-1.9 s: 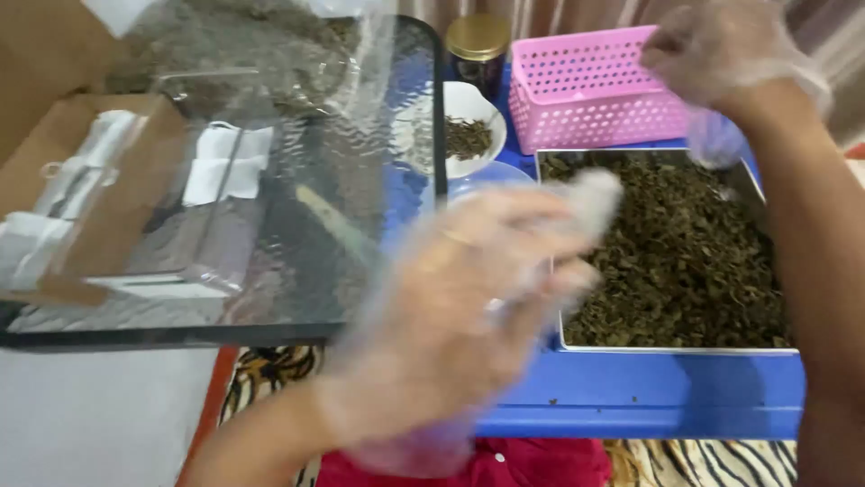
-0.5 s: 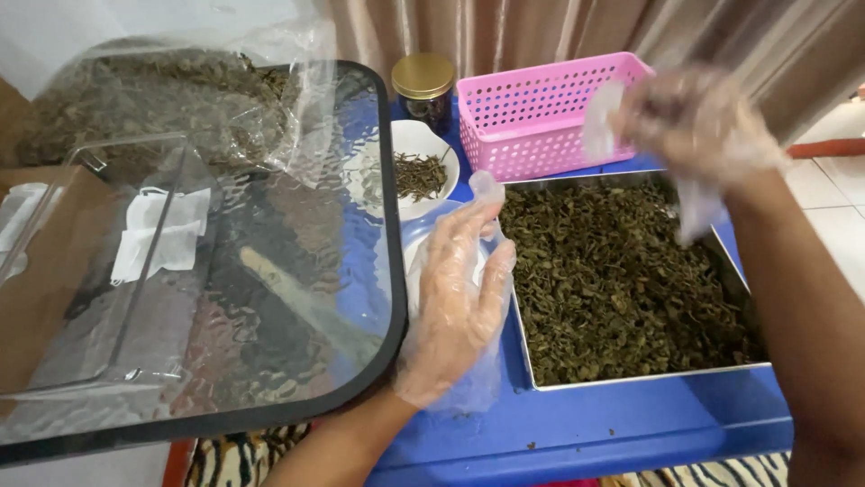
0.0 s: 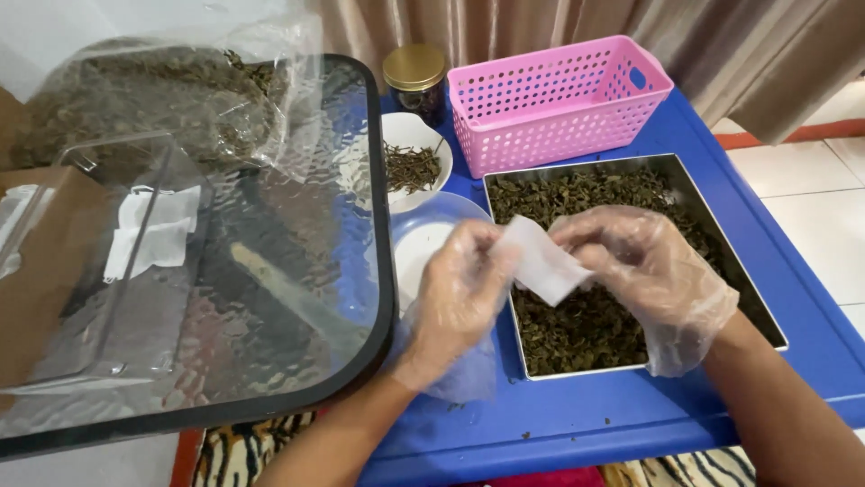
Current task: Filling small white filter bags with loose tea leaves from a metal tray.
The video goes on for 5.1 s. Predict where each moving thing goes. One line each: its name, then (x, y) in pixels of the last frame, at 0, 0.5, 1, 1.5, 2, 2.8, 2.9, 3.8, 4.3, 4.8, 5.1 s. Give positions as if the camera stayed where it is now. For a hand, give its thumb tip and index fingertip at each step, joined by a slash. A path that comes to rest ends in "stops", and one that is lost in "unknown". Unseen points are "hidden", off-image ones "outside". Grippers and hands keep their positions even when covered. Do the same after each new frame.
small white filter bag: (543, 261) (551, 259) (545, 243) (553, 228) (552, 243) (545, 249) (543, 252) (534, 264) (550, 277) stops
left hand: (514, 259)/(512, 246) (518, 257)/(517, 245) (548, 280)/(556, 265) (547, 277)/(554, 261) (548, 283)/(555, 279) (540, 286)/(543, 274) (541, 282)/(540, 269) (554, 282)/(524, 224) (548, 296)/(547, 247) stops
right hand: (584, 258)/(554, 246) (574, 255)/(568, 252) (560, 258)/(567, 228) (555, 273)/(558, 244) (559, 277)/(555, 260) (542, 300)/(547, 256) (543, 296)/(552, 260) (579, 274)/(561, 280) (581, 286)/(559, 292) (612, 275)/(572, 275) (578, 285)/(571, 277)

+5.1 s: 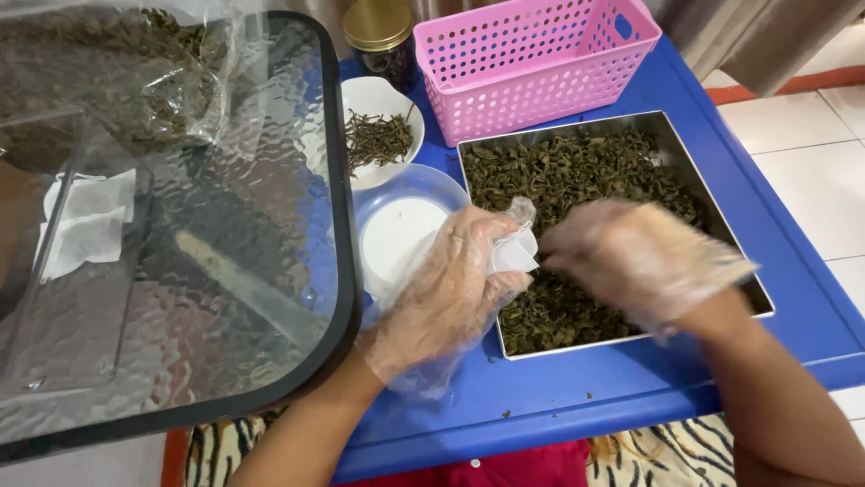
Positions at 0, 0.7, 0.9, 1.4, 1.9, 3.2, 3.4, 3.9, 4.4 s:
left hand: (520, 281)/(517, 229) (527, 277)/(521, 235) (526, 280)/(520, 236) (529, 283)/(526, 234) (538, 283)/(526, 239) (540, 274)/(526, 237) (523, 259)/(510, 222) (509, 250)/(518, 252) (511, 257)/(511, 250)
right hand: (555, 260)/(549, 251) (554, 261)/(546, 257) (547, 280)/(545, 267) (566, 273)/(556, 269) (578, 236)/(578, 231) (545, 261)/(545, 240) (535, 295)/(534, 244) (558, 247)/(539, 242) (545, 257)/(547, 241)

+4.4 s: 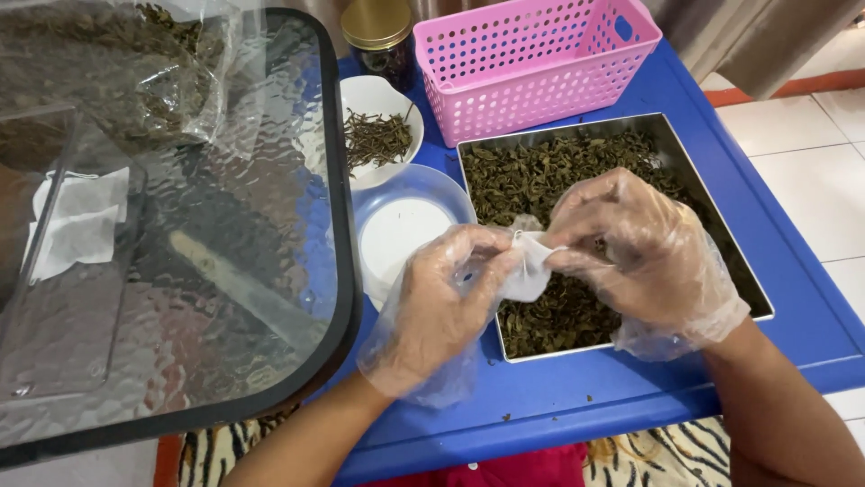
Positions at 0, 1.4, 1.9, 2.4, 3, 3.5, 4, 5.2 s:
left hand: (517, 260)/(516, 252) (527, 277)/(510, 237) (529, 278)/(510, 238) (527, 285)/(503, 238) (521, 273)/(503, 239) (515, 275)/(506, 235) (525, 286)/(502, 247) (532, 278)/(526, 235)
right hand: (550, 260)/(552, 243) (534, 304)/(548, 284) (560, 255)/(555, 252) (575, 233)/(565, 225) (636, 330)/(565, 261) (551, 280)/(547, 268) (582, 277)/(577, 252) (587, 233)/(547, 226)

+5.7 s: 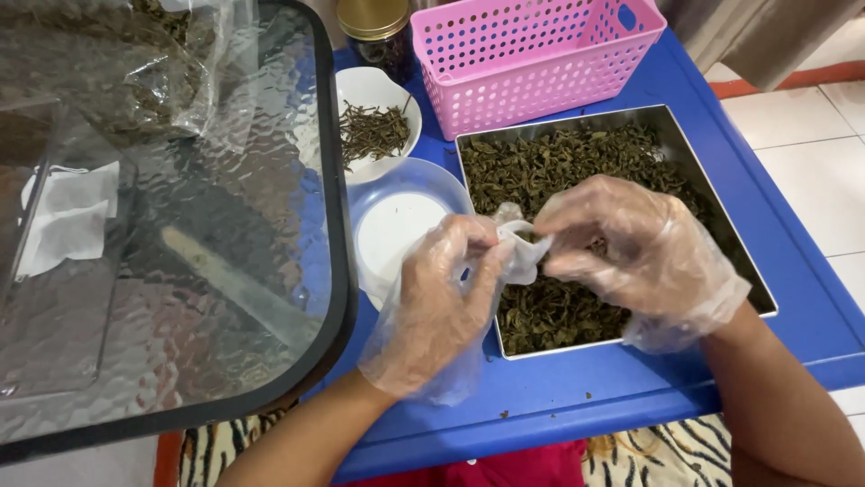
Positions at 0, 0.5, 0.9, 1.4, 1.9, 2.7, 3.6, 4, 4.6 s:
small white filter bag: (522, 254) (525, 268) (525, 267) (521, 272) (517, 268) (532, 271) (549, 262) (529, 255) (540, 268)
left hand: (512, 248)/(507, 250) (514, 258)/(510, 262) (507, 250)/(505, 251) (511, 261)/(511, 262) (506, 251)/(507, 249) (523, 259)/(528, 259) (536, 276)/(540, 268) (543, 275)/(535, 254) (521, 261)/(529, 248)
right hand: (562, 274)/(542, 230) (536, 273)/(529, 260) (550, 271)/(550, 234) (541, 265)/(533, 251) (528, 278)/(525, 256) (538, 281)/(535, 291) (559, 271)/(550, 258) (549, 269)/(554, 244) (561, 249)/(550, 234)

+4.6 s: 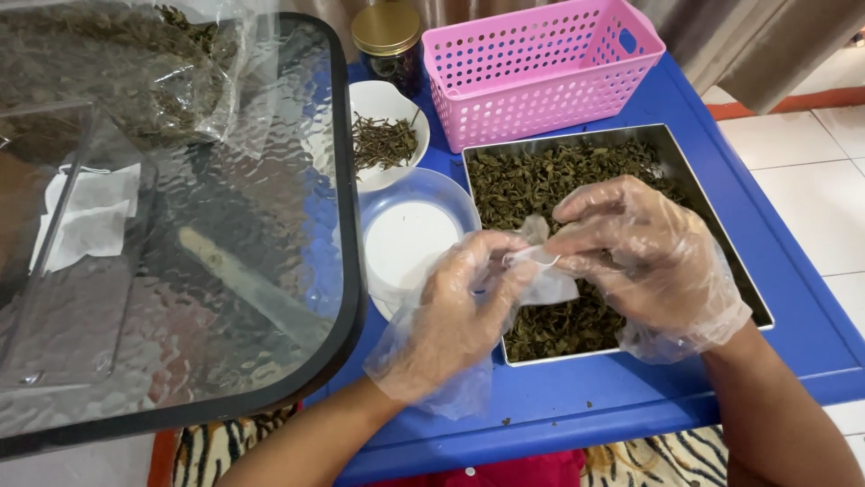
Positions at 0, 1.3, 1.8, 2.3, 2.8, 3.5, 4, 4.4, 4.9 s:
small white filter bag: (543, 276) (542, 259) (545, 273) (536, 271) (538, 257) (508, 232) (515, 238) (517, 240) (536, 258)
left hand: (527, 268)/(533, 257) (535, 277)/(532, 258) (533, 277)/(536, 267) (524, 262)/(527, 261) (564, 309)/(524, 221) (505, 260)/(494, 222) (505, 263)/(505, 227) (509, 265)/(510, 227) (512, 289)/(519, 252)
right hand: (563, 258)/(553, 243) (569, 238)/(570, 243) (553, 273)/(551, 259) (548, 289)/(541, 265) (543, 283)/(550, 258) (600, 271)/(578, 263) (544, 255)/(543, 255) (528, 286)/(532, 291) (608, 264)/(609, 248)

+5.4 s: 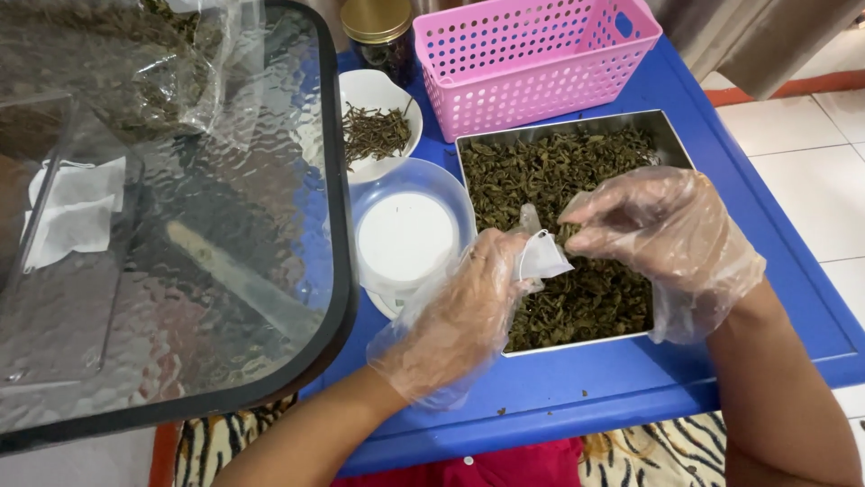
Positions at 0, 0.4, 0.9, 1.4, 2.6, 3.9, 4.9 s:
small white filter bag: (542, 257) (537, 252) (535, 251) (533, 251) (534, 267) (518, 251) (523, 255)
left hand: (504, 289)/(508, 270) (521, 279)/(519, 235) (518, 272)/(522, 230) (546, 285)/(526, 229) (556, 299)/(535, 242) (514, 270)/(512, 241) (530, 280)/(527, 252)
right hand: (572, 243)/(574, 231) (573, 240)/(580, 221) (569, 247)/(562, 233) (553, 263)/(550, 247) (566, 269)/(550, 259) (567, 238)/(556, 234) (564, 274)/(559, 242)

